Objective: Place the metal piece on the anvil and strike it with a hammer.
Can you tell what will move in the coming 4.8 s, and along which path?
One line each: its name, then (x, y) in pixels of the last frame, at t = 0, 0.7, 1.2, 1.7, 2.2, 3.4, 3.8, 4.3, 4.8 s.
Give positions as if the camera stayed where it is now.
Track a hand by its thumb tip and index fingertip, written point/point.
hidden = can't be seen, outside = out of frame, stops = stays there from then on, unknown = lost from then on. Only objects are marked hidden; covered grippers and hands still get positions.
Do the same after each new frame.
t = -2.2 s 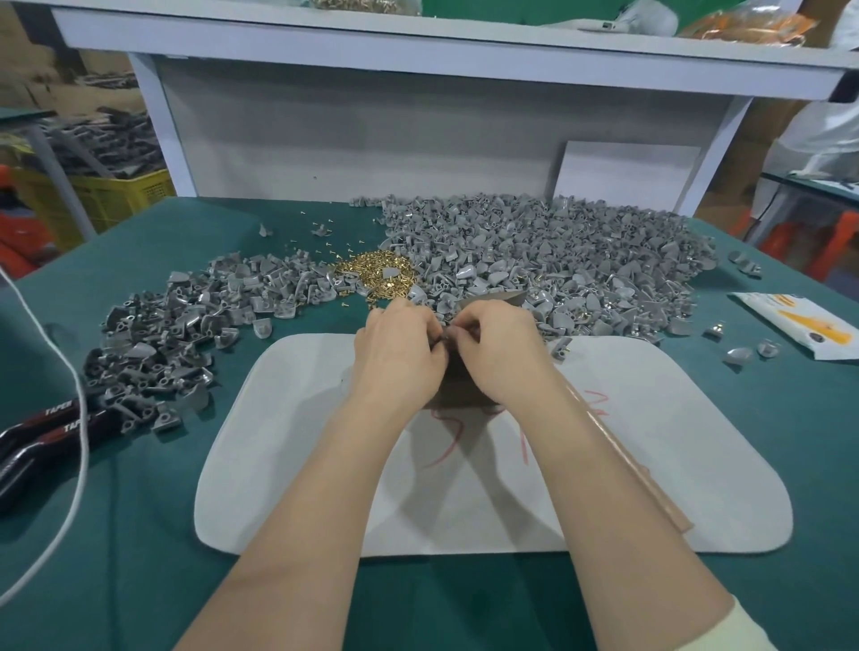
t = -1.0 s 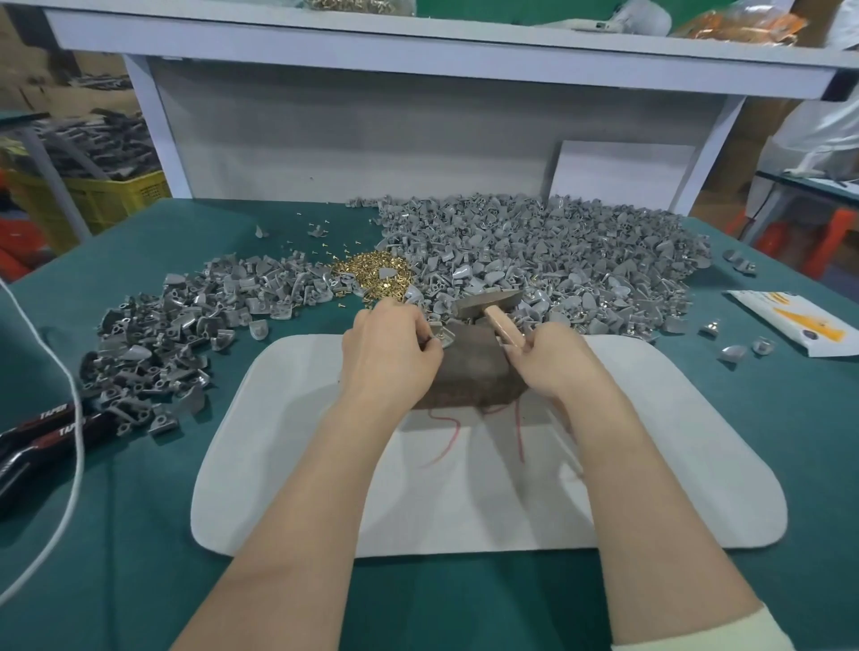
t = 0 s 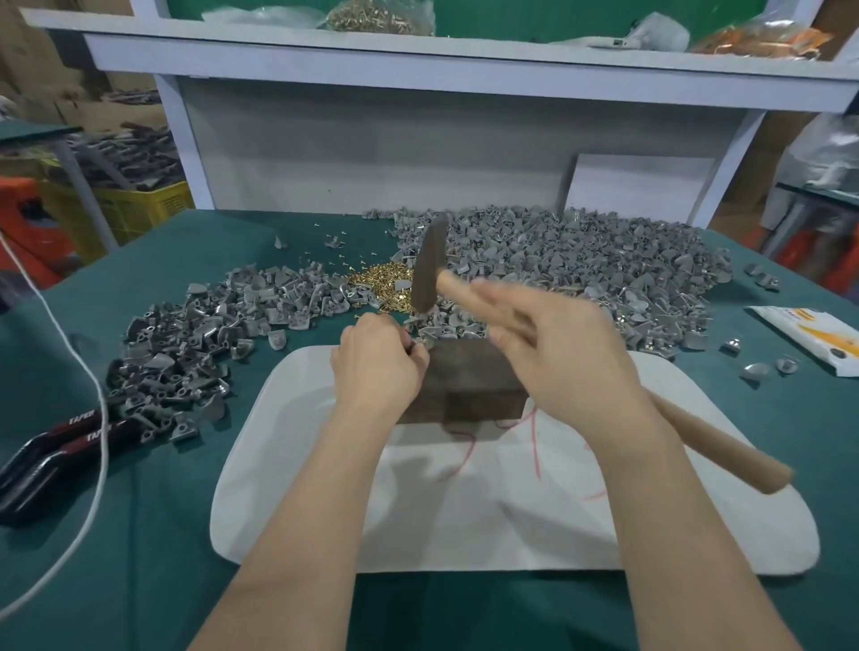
hammer with wooden handle: (570, 352) (574, 356) (593, 416) stops
small grey metal piece: (420, 345) (425, 345) (447, 315) hidden hidden hidden hidden hidden hidden
small grey metal piece: hidden hidden hidden hidden (312, 278) (458, 347) (395, 327) (384, 322) (461, 355)
left hand: (414, 342)/(409, 362) (413, 339)/(412, 360) (435, 327)/(444, 329) (348, 262)/(332, 229) (316, 273)/(298, 245) (454, 348)/(460, 345) (377, 337)/(393, 328) (366, 317)/(376, 312) (448, 348)/(460, 339)
right hand: (492, 321)/(471, 272) (534, 323)/(529, 298) (449, 316)/(445, 306) unknown

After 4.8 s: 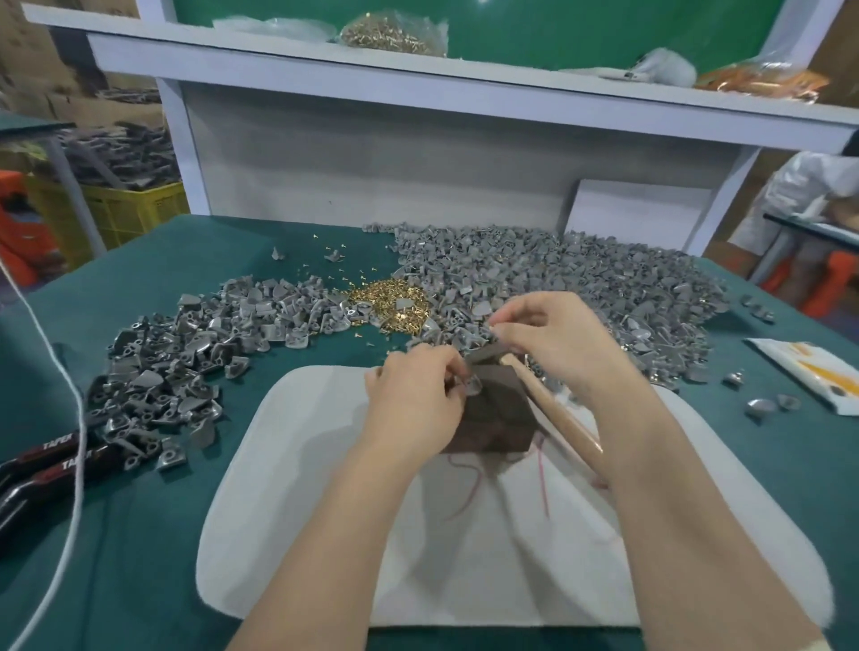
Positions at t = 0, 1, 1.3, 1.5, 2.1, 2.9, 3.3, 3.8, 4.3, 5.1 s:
left hand: (458, 377)/(471, 368) (466, 356)/(478, 354) (461, 384)/(457, 373) (464, 388)/(464, 386) (459, 383)/(463, 380) (461, 374)/(463, 372) (458, 381)/(460, 379) stops
right hand: (489, 329)/(486, 326) (474, 349)/(473, 364) (483, 363)/(475, 368) (479, 369)/(471, 368) (475, 367)/(471, 367) (477, 364)/(470, 367) (469, 367)/(466, 370) stops

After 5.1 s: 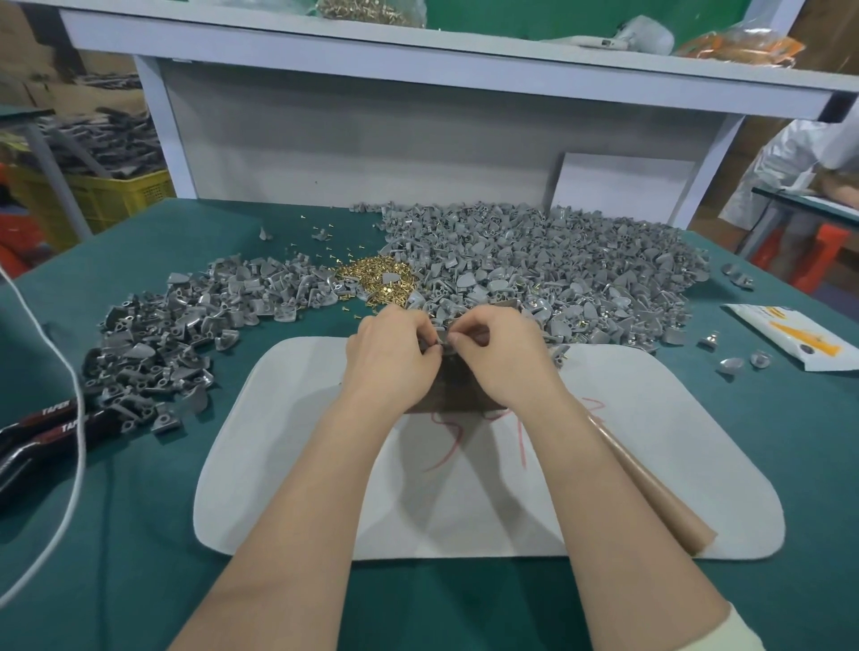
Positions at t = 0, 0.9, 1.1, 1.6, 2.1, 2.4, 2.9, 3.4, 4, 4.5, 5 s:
hammer with wooden handle: (587, 416) (587, 416) (587, 416) (587, 416) (587, 416) (587, 416) (587, 416) (566, 340) (566, 334) (576, 368) (559, 354)
small grey metal piece: (446, 344) (444, 344) (445, 345) (446, 345) (446, 345) (446, 344) (449, 342) (426, 335) stops
left hand: (438, 342)/(440, 344) (435, 342)/(438, 343) (435, 341)/(438, 342) (439, 341)/(438, 344) (436, 341)/(437, 343) (434, 342)/(437, 342) (442, 341)/(439, 347) (416, 333)/(415, 340) stops
right hand: (449, 333)/(443, 334) (451, 333)/(451, 333) (451, 333)/(448, 335) (452, 332)/(446, 336) (454, 328)/(448, 335) (454, 330)/(445, 338) (517, 310)/(507, 320) (520, 315)/(510, 284) (501, 307)/(480, 252) (492, 334)/(462, 288) (509, 316)/(496, 279)

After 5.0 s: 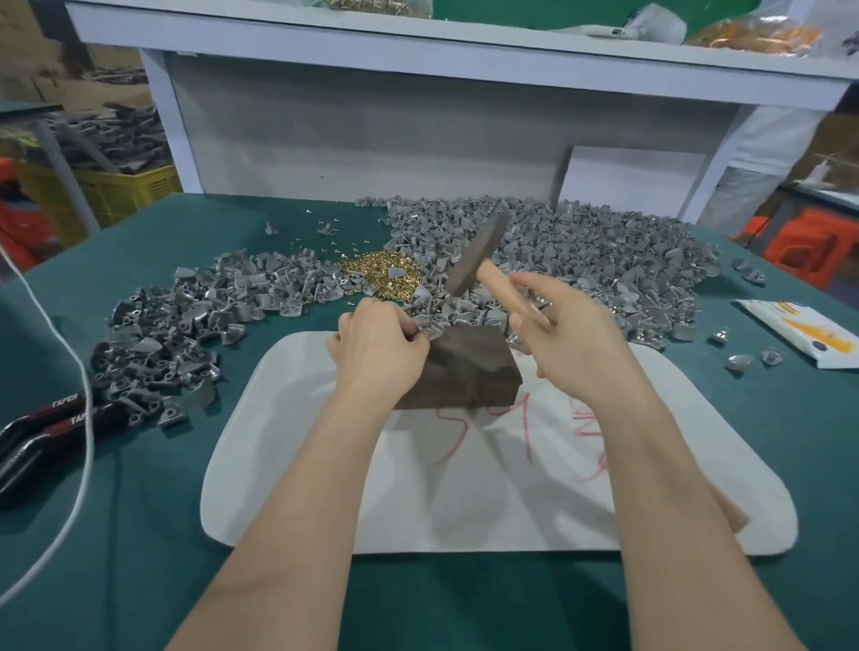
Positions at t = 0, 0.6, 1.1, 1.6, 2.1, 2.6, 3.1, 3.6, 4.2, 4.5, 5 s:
hammer with wooden handle: (566, 349) (584, 400) stops
small grey metal piece: (431, 332) (431, 308) hidden hidden hidden hidden hidden hidden hidden hidden hidden
small grey metal piece: hidden hidden hidden (307, 259) (400, 276) (355, 262) (361, 262) (465, 340) (464, 336) (465, 339) (453, 339)
left hand: (419, 326)/(423, 340) (429, 308)/(437, 308) (323, 252)/(312, 222) (309, 257)/(300, 230) (405, 287)/(406, 279) (348, 265)/(348, 259) (353, 263)/(352, 258) (458, 337)/(456, 336) (454, 307)/(462, 310) (461, 331)/(453, 324) (447, 342)/(454, 339)
right hand: (516, 311)/(503, 273) (439, 306)/(431, 298) (323, 281)/(317, 301) (315, 259)/(317, 241) (416, 296)/(401, 269) (382, 310)/(387, 295) (375, 304)/(378, 304) (477, 303)/(472, 297) (462, 303)/(460, 300) (470, 320)/(466, 325) (463, 329)/(455, 329)

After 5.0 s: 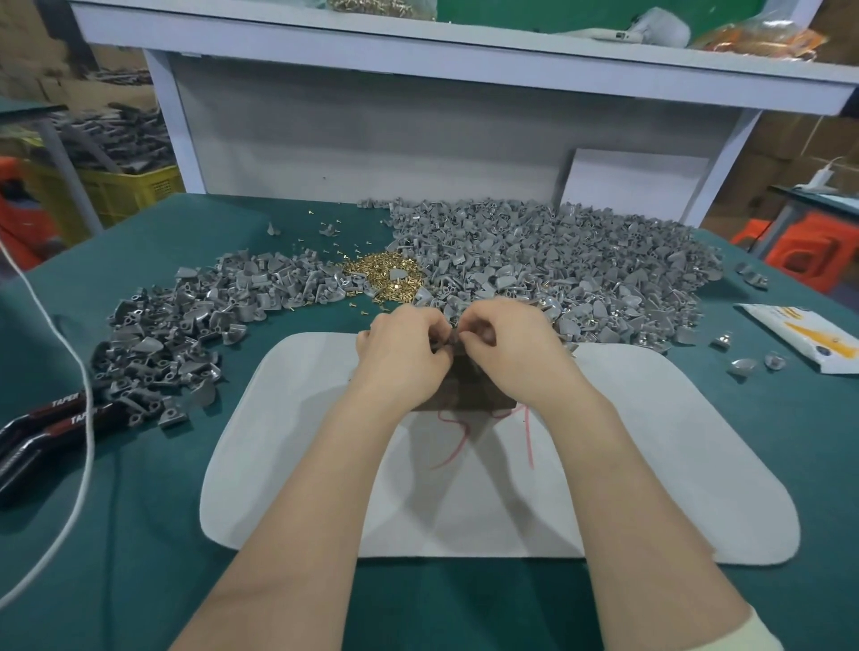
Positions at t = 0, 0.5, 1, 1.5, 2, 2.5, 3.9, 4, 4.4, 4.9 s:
hammer with wooden handle: (585, 403) (585, 403) (585, 403) (585, 403) (585, 403) (585, 403) (574, 359) (570, 333) (571, 339) (534, 359)
small grey metal piece: (455, 341) (457, 344) (456, 343) (459, 344) (457, 345) (457, 345) (426, 331) (425, 334) (427, 335) (455, 342)
left hand: (449, 344)/(455, 341) (451, 342)/(455, 343) (450, 342)/(454, 343) (448, 344)/(453, 346) (450, 344)/(455, 345) (450, 343)/(454, 344) (421, 333)/(421, 339) (416, 332)/(415, 343) (417, 332)/(419, 339) (454, 343)/(451, 343)
right hand: (465, 331)/(457, 331) (466, 329)/(460, 331) (463, 328)/(458, 330) (466, 328)/(459, 331) (462, 332)/(463, 332) (466, 331)/(465, 333) (495, 325)/(464, 280) (508, 299)/(486, 241) (516, 302)/(490, 243) (457, 331)/(457, 334)

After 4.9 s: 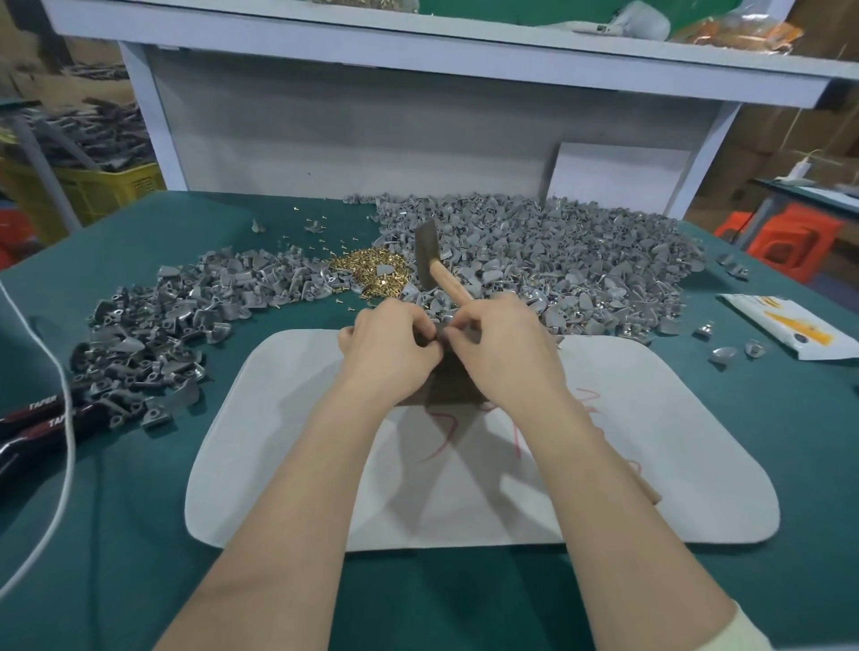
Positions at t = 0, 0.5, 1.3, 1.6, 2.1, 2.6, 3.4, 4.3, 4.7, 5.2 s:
hammer with wooden handle: (521, 352) (521, 350) (527, 351) (522, 353) (521, 355) (522, 357) (551, 348) (569, 366) (563, 364) (561, 389)
small grey metal piece: (442, 336) (447, 333) (449, 336) (447, 336) (447, 338) (446, 336) (420, 330) (418, 330) (419, 329) (426, 332)
left hand: (440, 337)/(437, 337) (444, 334)/(441, 341) (442, 333)/(444, 339) (446, 334)/(442, 341) (446, 334)/(440, 341) (446, 337)/(441, 341) (411, 328)/(414, 333) (408, 328)/(409, 335) (408, 330)/(410, 334) (427, 327)/(430, 332)
right hand: (443, 325)/(443, 328) (451, 319)/(445, 301) (453, 329)/(448, 328) (453, 327)/(445, 328) (453, 326)/(446, 324) (454, 329)/(441, 323) (490, 318)/(468, 269) (491, 330)/(463, 282) (492, 326)/(470, 279) (510, 330)/(516, 338)

